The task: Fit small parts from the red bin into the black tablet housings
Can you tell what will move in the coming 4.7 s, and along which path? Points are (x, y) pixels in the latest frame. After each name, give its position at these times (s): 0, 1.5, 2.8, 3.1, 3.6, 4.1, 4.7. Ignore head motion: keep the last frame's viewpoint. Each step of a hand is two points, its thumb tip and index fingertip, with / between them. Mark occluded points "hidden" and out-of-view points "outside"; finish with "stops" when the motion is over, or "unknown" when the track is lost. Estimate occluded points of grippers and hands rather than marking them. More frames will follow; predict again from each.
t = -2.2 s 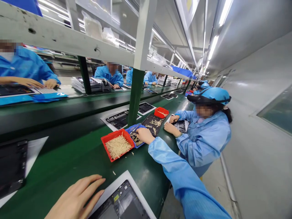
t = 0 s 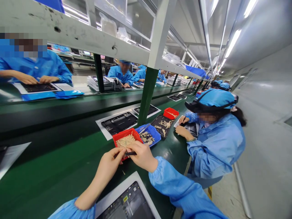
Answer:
black tweezers: (130, 153) (131, 153) (139, 143) (140, 143) (137, 148) (137, 151) (146, 140)
left hand: (127, 150)/(127, 153) (126, 148)/(125, 146) (128, 150)/(126, 150) (130, 152)/(129, 154) (126, 150)/(127, 149) (125, 149)/(125, 149) (128, 140)/(129, 140)
right hand: (128, 150)/(126, 150) (129, 150)/(125, 149) (133, 143)/(133, 144) (132, 145)/(131, 145) (132, 148)/(130, 149) (132, 149)/(130, 152) (142, 138)/(140, 139)

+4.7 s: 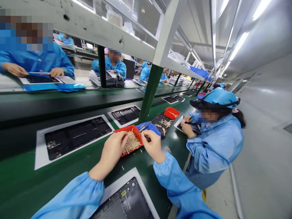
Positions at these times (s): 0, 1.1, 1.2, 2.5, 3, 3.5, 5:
black tweezers: (146, 137) (129, 173) (128, 173) (135, 154) (124, 169) (87, 214) outside
black tablet housing on white sheet: (78, 137) (78, 137) (78, 137) hidden (59, 189) stops
small black strip part with beige backing: hidden (103, 176) (104, 175) (120, 160) (106, 187) outside outside
right hand: (143, 135)/(140, 136) (112, 176)/(113, 177) (112, 177)/(111, 178) (127, 153)/(126, 155) (113, 177)/(115, 176) outside outside

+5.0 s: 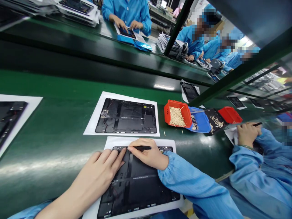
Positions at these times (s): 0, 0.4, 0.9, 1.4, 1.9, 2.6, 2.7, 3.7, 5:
black tweezers: (139, 148) (142, 144) (146, 142) (147, 139) (146, 140) (146, 143) (146, 143) (150, 143) (151, 143)
small black strip part with beige backing: (126, 148) (128, 148) (131, 148) (131, 148) (133, 148) (133, 147) (134, 148) (136, 148) (138, 147)
left hand: (116, 160)/(124, 149) (118, 160)/(124, 147) (113, 164)/(127, 154) (114, 163)/(127, 154) (117, 161)/(131, 149) (119, 161)/(131, 148) (119, 161)/(131, 148) (123, 160)/(133, 148) (121, 160)/(134, 148)
right hand: (129, 149)/(128, 150) (133, 144)/(132, 148) (136, 143)/(134, 145) (136, 142)/(134, 144) (137, 142)/(134, 143) (138, 143)/(136, 146) (138, 143)/(135, 146) (141, 143)/(140, 147) (142, 143)/(140, 144)

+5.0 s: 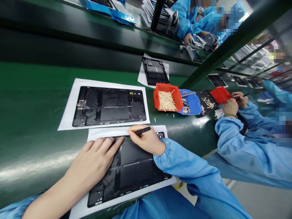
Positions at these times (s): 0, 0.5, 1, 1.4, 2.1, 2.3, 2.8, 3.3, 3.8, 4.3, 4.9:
black tweezers: (140, 131) (137, 141) (141, 139) (140, 141) (142, 139) (138, 142) (139, 142) (133, 140) stops
left hand: (109, 151)/(122, 138) (111, 151)/(119, 138) (111, 151)/(120, 137) (111, 151)/(120, 137) (111, 152)/(116, 140) (109, 150)/(112, 136) (109, 149)/(111, 135) (112, 140)/(113, 139) (111, 140)/(117, 138) stops
right hand: (130, 132)/(127, 134) (128, 137)/(126, 139) (129, 137)/(126, 139) (130, 139)/(127, 140) (130, 138)/(128, 139) (128, 141)/(125, 142) (127, 142)/(125, 144) (120, 140)/(119, 142) (121, 139)/(119, 141) (121, 140)/(119, 142) (119, 143)/(116, 144)

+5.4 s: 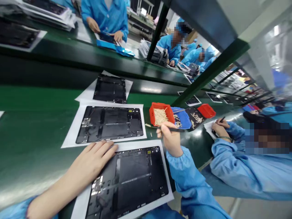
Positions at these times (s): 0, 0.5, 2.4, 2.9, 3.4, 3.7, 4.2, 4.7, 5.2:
black tweezers: (168, 129) (179, 121) hidden (187, 113) (178, 117) (176, 118) (175, 119) (171, 122) (174, 120)
black tablet housing on white sheet: (111, 124) (113, 123) (158, 74) stops
small black strip part with beige backing: hidden hidden hidden (181, 108) (168, 118) (165, 119) (168, 116) (167, 119) (164, 124)
left hand: (106, 155)/(117, 149) (92, 144)/(106, 138) unknown
right hand: (162, 125)/(157, 126) (173, 117)/(169, 119) (174, 118)/(174, 119) (180, 111)/(177, 115) (170, 116)/(168, 120) (168, 117)/(167, 122) (169, 118)/(168, 122) (167, 121)/(166, 122) (169, 118)/(168, 122)

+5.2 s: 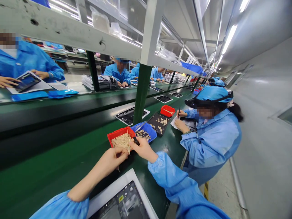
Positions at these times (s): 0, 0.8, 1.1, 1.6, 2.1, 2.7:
black tweezers: (136, 141) (136, 140) (139, 139) (116, 186) (114, 188) (95, 211)
small black strip part with beige backing: (127, 151) (116, 164) (102, 197) outside outside outside
left hand: (130, 153)/(126, 160) (118, 168)/(117, 175) (83, 218)/(98, 200) outside outside outside
right hand: (130, 142)/(131, 147) (133, 143)/(132, 143) (133, 138)/(132, 142) (92, 202)/(100, 203) (90, 204)/(96, 202) outside

